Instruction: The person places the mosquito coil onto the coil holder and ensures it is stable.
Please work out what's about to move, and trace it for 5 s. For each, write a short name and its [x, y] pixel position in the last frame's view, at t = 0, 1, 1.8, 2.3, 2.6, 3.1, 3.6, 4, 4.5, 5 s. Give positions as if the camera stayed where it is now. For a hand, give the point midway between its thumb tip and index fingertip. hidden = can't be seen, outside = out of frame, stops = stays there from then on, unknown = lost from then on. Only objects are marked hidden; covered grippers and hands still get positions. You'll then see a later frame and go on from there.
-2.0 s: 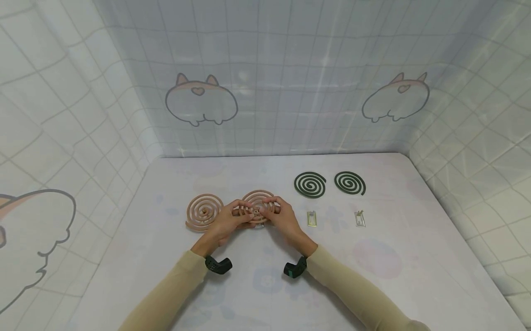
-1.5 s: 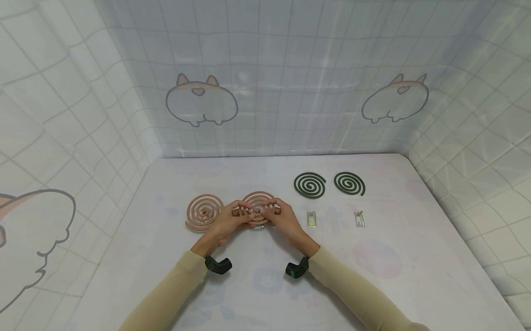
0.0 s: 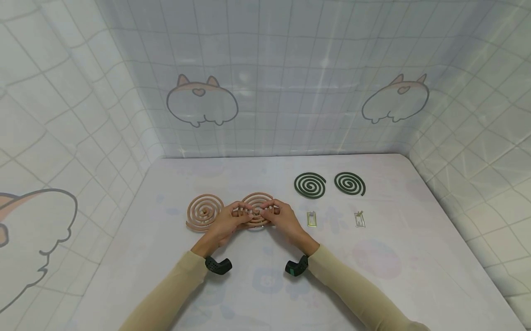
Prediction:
left hand: [245, 213] [246, 214] [245, 213] [243, 213] [242, 214] [241, 215] [238, 217] [235, 215] [235, 206] [241, 200]
right hand: [253, 211] [250, 211] [253, 211] [255, 212] [255, 211] [257, 212] [260, 212] [263, 212] [268, 210] [275, 207]

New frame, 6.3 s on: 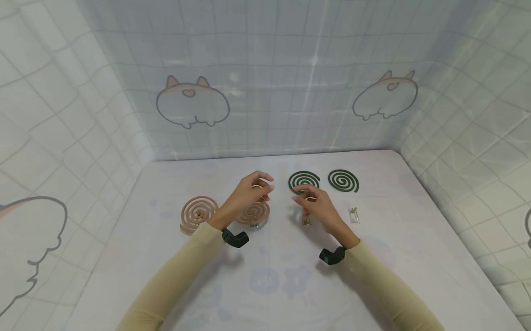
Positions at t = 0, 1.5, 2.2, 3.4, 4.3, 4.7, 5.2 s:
left hand: [266, 184] [286, 174] [291, 176] [289, 181] [291, 178] stops
right hand: [286, 195] [306, 180] [306, 177] [309, 179] [310, 174] stops

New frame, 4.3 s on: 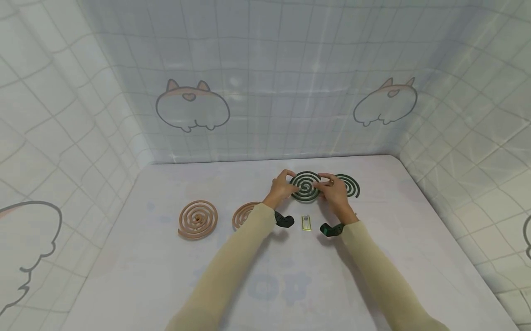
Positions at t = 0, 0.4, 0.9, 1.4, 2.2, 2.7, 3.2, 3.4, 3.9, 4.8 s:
green mosquito coil: [306, 187] [307, 184] [307, 184] [307, 185] [306, 187] [307, 192] [308, 200] [308, 202] [308, 206] [308, 211]
left hand: [291, 182] [294, 180] [292, 181] [294, 182] [294, 184] [296, 191] [297, 201] [298, 203] [299, 208] [298, 211]
right hand: [310, 178] [312, 177] [312, 178] [311, 179] [309, 186] [309, 192] [310, 200] [310, 201] [309, 206] [308, 210]

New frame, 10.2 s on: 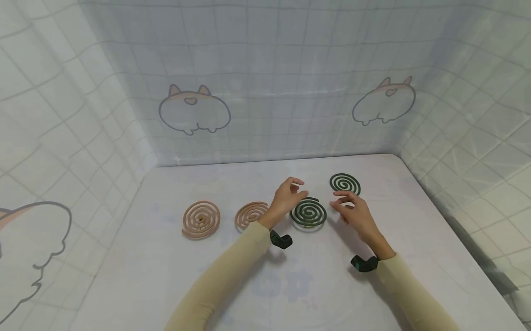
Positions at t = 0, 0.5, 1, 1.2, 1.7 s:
left hand: [299, 188] [316, 178] [326, 177] stops
right hand: [327, 200] [335, 193] [344, 188] [346, 187] [353, 183]

